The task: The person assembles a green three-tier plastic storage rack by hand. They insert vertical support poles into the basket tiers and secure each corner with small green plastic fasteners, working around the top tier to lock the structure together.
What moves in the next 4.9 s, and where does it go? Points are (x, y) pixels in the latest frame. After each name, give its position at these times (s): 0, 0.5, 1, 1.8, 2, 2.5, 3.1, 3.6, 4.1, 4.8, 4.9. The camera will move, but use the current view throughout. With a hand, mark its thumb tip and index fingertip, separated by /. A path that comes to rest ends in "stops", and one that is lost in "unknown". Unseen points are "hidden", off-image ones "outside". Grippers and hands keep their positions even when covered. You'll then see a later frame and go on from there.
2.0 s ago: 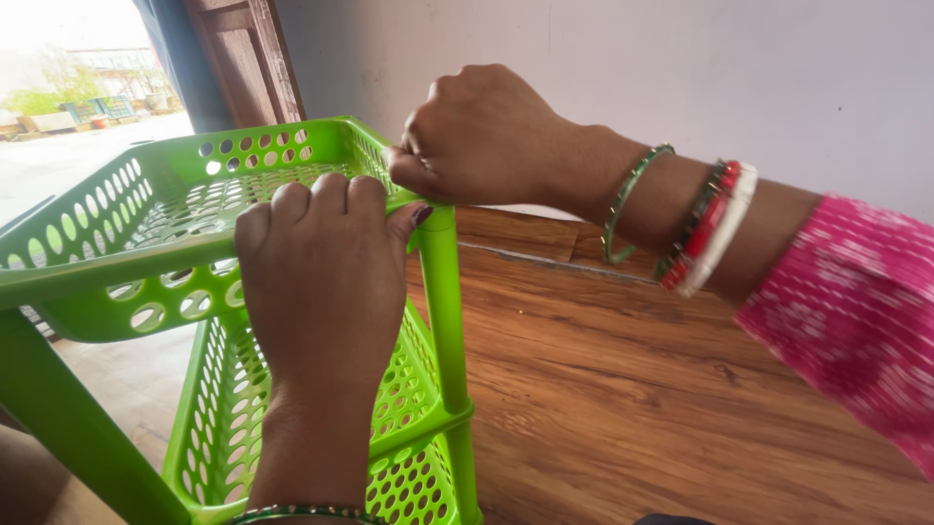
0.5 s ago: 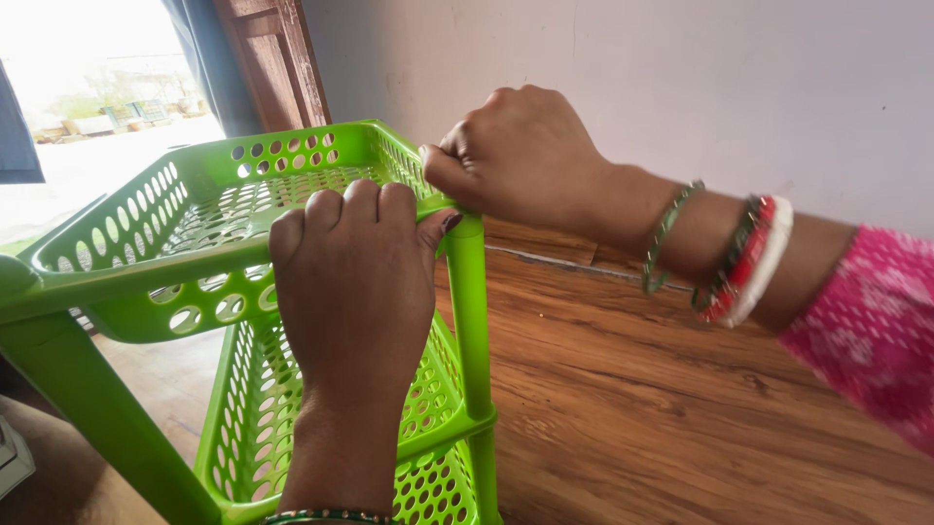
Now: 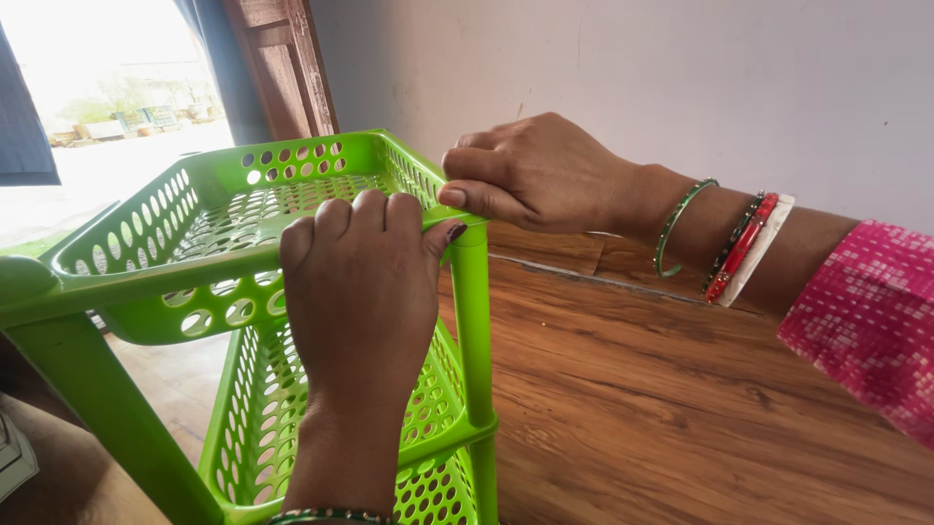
right hand: (443, 200)/(462, 187) (433, 170)/(486, 187) (478, 176)/(455, 152) (470, 188)/(429, 168) (467, 186)/(447, 165) (449, 179)/(421, 179) (454, 189)/(462, 177) (472, 179)/(436, 168) (436, 181)/(455, 175) (442, 188)/(463, 178) (437, 197)/(464, 184)

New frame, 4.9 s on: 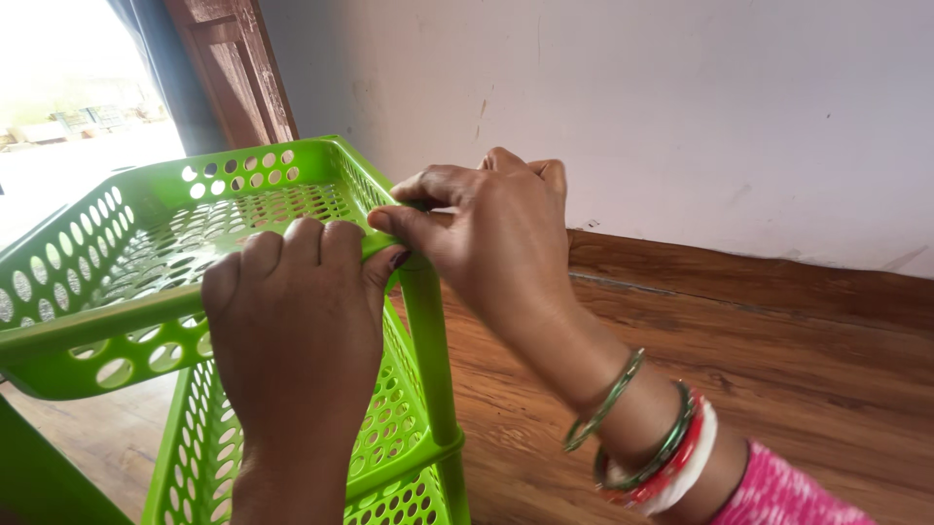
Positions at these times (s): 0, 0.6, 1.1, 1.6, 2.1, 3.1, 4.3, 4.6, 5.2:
left hand: (393, 254)/(348, 262) (392, 259)/(347, 259) (395, 263)/(345, 264) (393, 264)/(345, 266) stops
right hand: (385, 225)/(414, 208) (388, 219)/(389, 200) (421, 220)/(380, 200) (384, 226)/(395, 196) (407, 221)/(381, 193) (412, 243)/(415, 213) (407, 217)/(373, 207) (417, 225)/(389, 207) (411, 219)/(368, 216)

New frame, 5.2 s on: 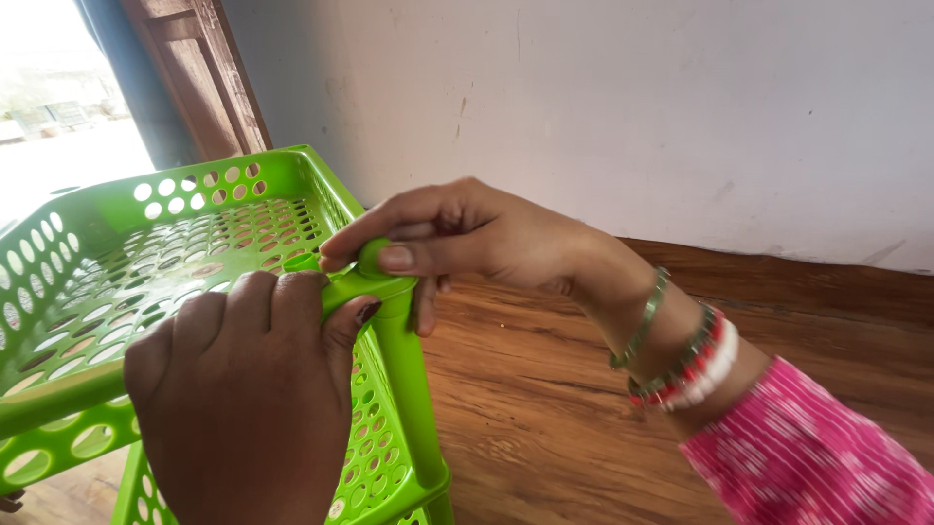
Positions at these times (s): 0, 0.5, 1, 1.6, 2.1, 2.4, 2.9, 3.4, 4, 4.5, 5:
small green dome-shaped plastic fastener: (374, 258) (382, 253) (381, 258) (383, 249) (383, 253) (385, 248) (384, 251) (383, 253) (392, 247) (385, 253) (384, 251)
right hand: (379, 254)/(330, 249) (382, 272)/(374, 240) (396, 250)/(342, 238) (362, 263)/(350, 238) (384, 266)/(351, 237) (359, 265)/(353, 232) (392, 257)/(365, 233) (399, 247)/(348, 217) (375, 262)/(381, 236) (392, 249)/(348, 229) (387, 262)/(348, 240)

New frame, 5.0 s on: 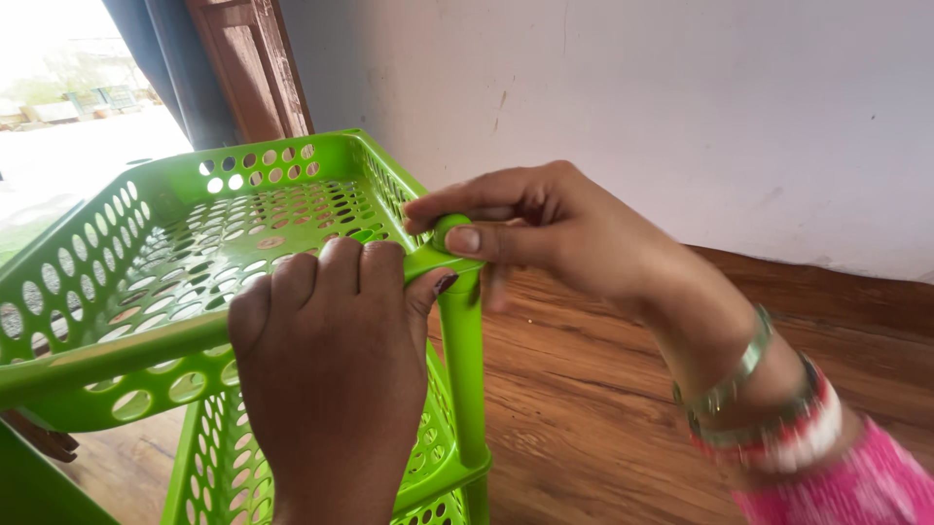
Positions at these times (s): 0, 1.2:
right hand: (454, 241)/(414, 218) (448, 245)/(444, 216)

